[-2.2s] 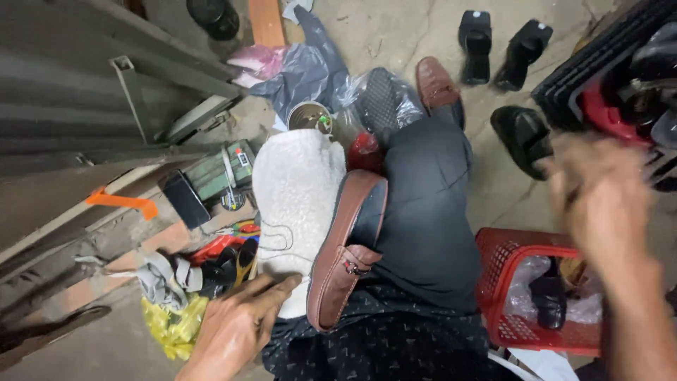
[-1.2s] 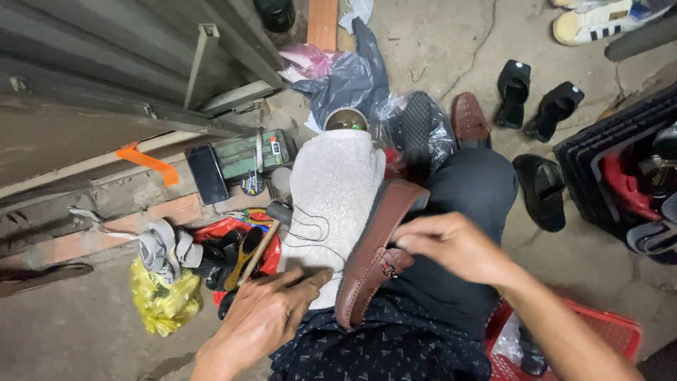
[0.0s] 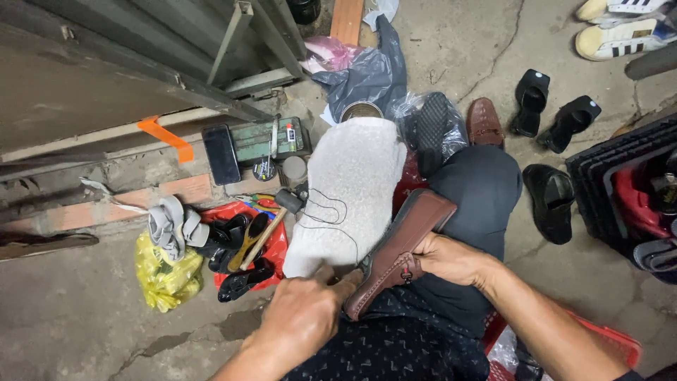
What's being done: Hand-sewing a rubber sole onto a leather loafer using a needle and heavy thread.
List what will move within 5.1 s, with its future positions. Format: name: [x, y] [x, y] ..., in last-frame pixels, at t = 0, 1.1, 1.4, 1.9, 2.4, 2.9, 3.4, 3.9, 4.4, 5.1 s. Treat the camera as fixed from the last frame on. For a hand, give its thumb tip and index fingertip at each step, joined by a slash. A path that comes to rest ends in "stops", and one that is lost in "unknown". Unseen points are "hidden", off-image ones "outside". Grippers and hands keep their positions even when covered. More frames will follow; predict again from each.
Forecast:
sewing awl needle: hidden [343, 268] [270, 269] [282, 273] [324, 255] [338, 273] [337, 309] [253, 363] [277, 292] [340, 289]
black heavy thread: [327, 217] [334, 218] [332, 223] [333, 222] [333, 222] [328, 225] [330, 232] [335, 233] [334, 231] [336, 224]
left hand: [319, 304]/[363, 272] [351, 275]/[331, 275] [299, 275]/[266, 289] [308, 275]/[304, 276] [343, 253]/[337, 247] [354, 264]/[344, 263] [363, 318]/[357, 326] [284, 337]/[258, 363] [290, 285]/[278, 296] [349, 286]/[340, 295]
right hand: [399, 264]/[384, 268] [412, 246]/[397, 244] [414, 247]/[388, 241] [414, 234]/[408, 237] [384, 244]/[380, 249] [386, 246]/[382, 256] [390, 249]/[387, 260] [384, 245]/[397, 262] [451, 258]/[472, 273] [394, 245]/[405, 266]

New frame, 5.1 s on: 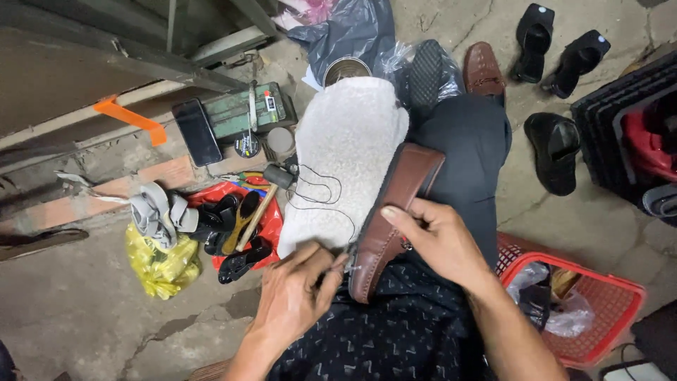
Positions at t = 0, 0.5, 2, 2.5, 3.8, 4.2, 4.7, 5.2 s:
brown leather loafer: [395, 219] [403, 226] [401, 218] [401, 218] [422, 178] [419, 179] [405, 225] [398, 215]
sewing awl needle: [333, 268] [355, 287] [330, 273] [341, 290] [353, 243] [357, 238] [343, 270] [338, 248]
black heavy thread: [322, 198] [314, 200] [350, 253] [319, 238] [317, 227] stops
left hand: [342, 264]/[334, 274] [346, 263]/[357, 248] [331, 273]/[343, 249] [339, 269]/[357, 257] [320, 274]/[341, 245] [324, 268]/[346, 241] [307, 292]/[341, 272] [285, 281]/[333, 262]
right hand: [389, 215]/[403, 236] [409, 223]/[393, 222] [531, 175]/[519, 201] [525, 135]/[522, 164] [412, 205]/[404, 197] [411, 204]/[402, 199] [398, 241]/[396, 248] [392, 233]/[377, 233]

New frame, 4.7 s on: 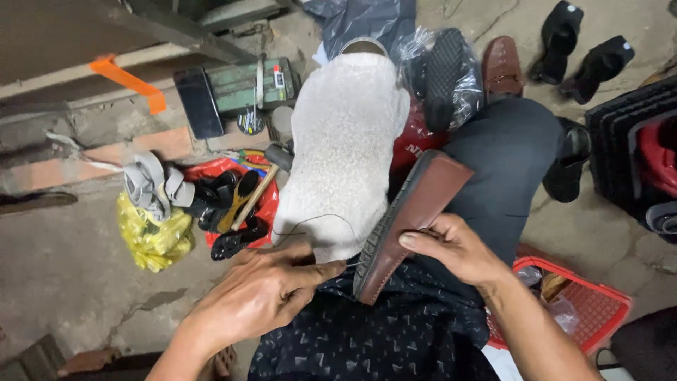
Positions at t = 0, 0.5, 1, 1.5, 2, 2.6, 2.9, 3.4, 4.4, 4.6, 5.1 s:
brown leather loafer: [410, 222] [404, 210] [415, 204] [416, 203] [385, 215] [385, 214] [395, 215] [403, 225] [404, 223] [408, 221] [411, 203]
sewing awl needle: [347, 266] [343, 243] [341, 240] [338, 238] [336, 236] [332, 236] [333, 234] [340, 253] hidden hidden hidden
left hand: [308, 285]/[345, 268] [286, 272]/[337, 257] [318, 285]/[372, 250] [315, 287]/[378, 253] [304, 250]/[335, 234] [305, 253]/[331, 236] [313, 249]/[331, 237] [323, 264]/[337, 260] [314, 285]/[349, 246] [313, 291]/[342, 241] [334, 262]/[339, 257]
right hand: [405, 239]/[402, 246] [399, 231]/[383, 229] [404, 230]/[401, 245] [401, 229]/[408, 240] [583, 180]/[590, 164] [450, 211]/[448, 203] [484, 217]/[466, 222] [407, 241]/[391, 246] [410, 242]/[394, 253] [411, 242]/[392, 253] [427, 222]/[397, 217]

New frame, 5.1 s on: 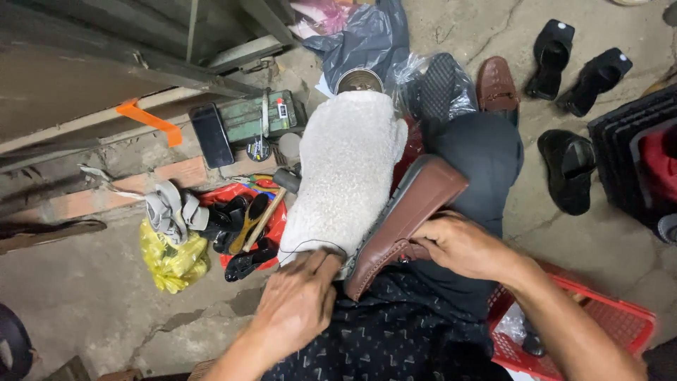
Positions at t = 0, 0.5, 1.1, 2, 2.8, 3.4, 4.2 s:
sewing awl needle: hidden [305, 268] [296, 270] [291, 278] [295, 304] [268, 291] [329, 283]
black heavy thread: [315, 242] [321, 246] [320, 250] [332, 244] [323, 251] [316, 255] [319, 249]
left hand: [329, 283]/[333, 278] [328, 269]/[289, 277] [301, 267]/[305, 278] [315, 268]/[311, 267] [316, 307]/[313, 304] [277, 280]/[261, 300] [330, 269]/[329, 269]
right hand: [418, 243]/[390, 238] [411, 241]/[379, 235] [425, 217]/[421, 202] [380, 225]/[389, 226] [371, 222]/[409, 244] [448, 250]/[461, 257] [387, 223]/[383, 230]

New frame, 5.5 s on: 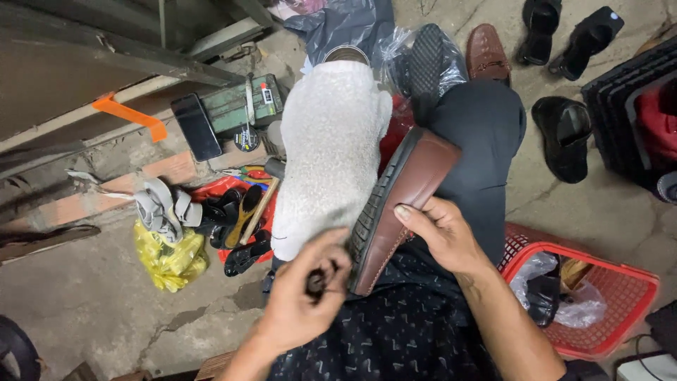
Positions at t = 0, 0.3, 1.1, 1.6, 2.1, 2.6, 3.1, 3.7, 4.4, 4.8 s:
brown leather loafer: [402, 206] [397, 203] [389, 198] [389, 198] [389, 198] [389, 198] [389, 198] [386, 205] [385, 200] [392, 208]
sewing awl needle: [317, 283] [190, 288] [164, 270] [301, 265] [289, 261] [289, 272] [219, 272] [292, 279] [301, 274] [325, 294]
black heavy thread: [281, 238] [312, 249] [338, 259] [339, 245] [335, 242] [318, 265] [279, 229] [292, 243] [286, 236] [305, 214]
left hand: [338, 277]/[341, 235] [204, 256]/[202, 246] [173, 252]/[178, 254] [313, 262]/[321, 245] [296, 256]/[318, 241] [300, 259]/[318, 248] [265, 267]/[265, 280] [307, 273]/[322, 256] [317, 262]/[326, 249] [348, 299]/[339, 248]
right hand: [401, 210]/[402, 227] [395, 201]/[394, 203] [440, 198]/[432, 164] [434, 220]/[435, 199] [433, 210]/[438, 183] [525, 158]/[525, 178] [432, 215]/[434, 207] [415, 215]/[401, 211] [406, 188]/[405, 190] [384, 239]/[376, 233]

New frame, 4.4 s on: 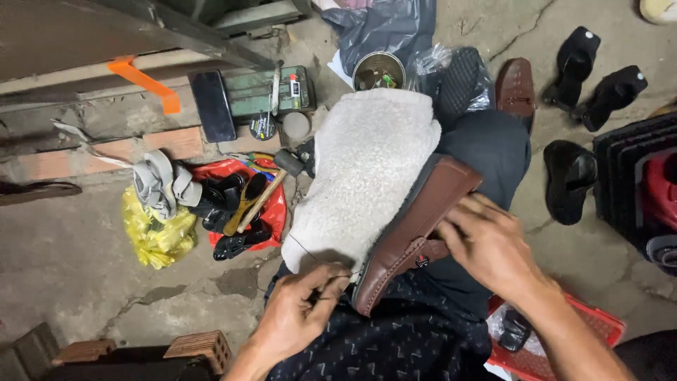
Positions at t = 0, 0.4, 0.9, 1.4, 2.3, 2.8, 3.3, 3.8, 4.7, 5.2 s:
brown leather loafer: [415, 231] [421, 240] [424, 242] [423, 245] [423, 254] [430, 236] [434, 231] [397, 239] stops
sewing awl needle: [323, 296] [349, 322] [317, 305] [356, 300] [353, 298] [348, 287] [343, 275] [338, 265] stops
black heavy thread: [305, 249] [326, 228] stops
left hand: [342, 286]/[350, 272] [373, 331]/[366, 276] [318, 323]/[330, 284] [317, 324]/[349, 302] [293, 330]/[353, 298] [327, 323]/[363, 283] [326, 317]/[371, 280] [289, 289]/[339, 265] [298, 279]/[335, 260] [304, 278]/[332, 266]
right hand: [439, 223]/[435, 224] [409, 270]/[400, 261] [414, 268]/[402, 257] [411, 267]/[403, 268] [405, 289]/[383, 284] [404, 272]/[387, 276] [406, 269]/[389, 271] [563, 241]/[557, 231] [469, 253]/[465, 240] [444, 243]/[425, 231]

